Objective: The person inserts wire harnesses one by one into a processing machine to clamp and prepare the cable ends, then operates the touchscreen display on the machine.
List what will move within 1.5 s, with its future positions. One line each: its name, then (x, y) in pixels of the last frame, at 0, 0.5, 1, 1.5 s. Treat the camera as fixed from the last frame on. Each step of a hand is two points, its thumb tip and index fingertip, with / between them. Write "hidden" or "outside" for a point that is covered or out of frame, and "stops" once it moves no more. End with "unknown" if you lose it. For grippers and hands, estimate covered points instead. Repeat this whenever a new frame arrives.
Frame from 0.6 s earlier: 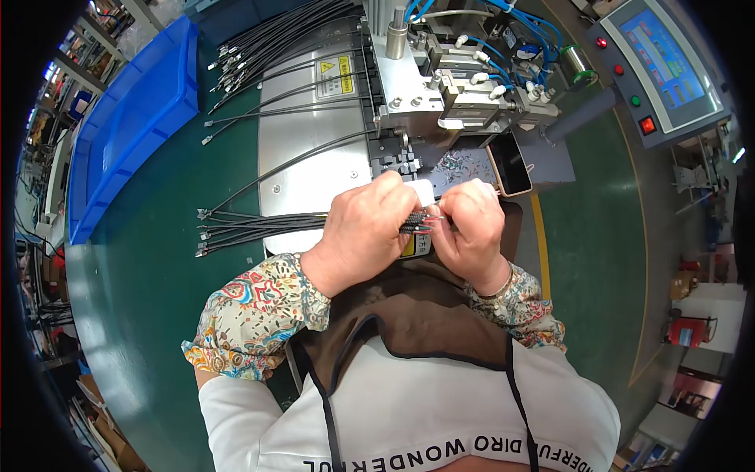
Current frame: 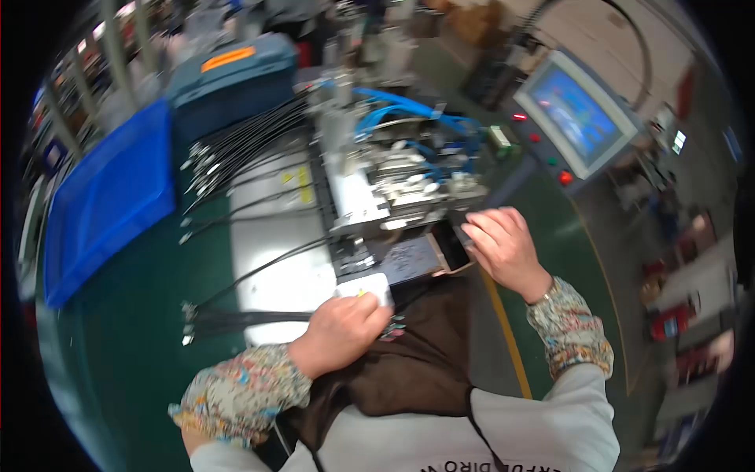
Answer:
bundle of black wire harnesses: (291, 317) (297, 319) (298, 319) (328, 328)
left hand: (373, 324)/(377, 319) (378, 324)/(385, 319) (378, 324)/(385, 319) (406, 360)/(423, 343)
right hand: (473, 248)/(470, 227) (553, 169)/(575, 145) (556, 146)/(577, 126) (398, 341)/(385, 296)

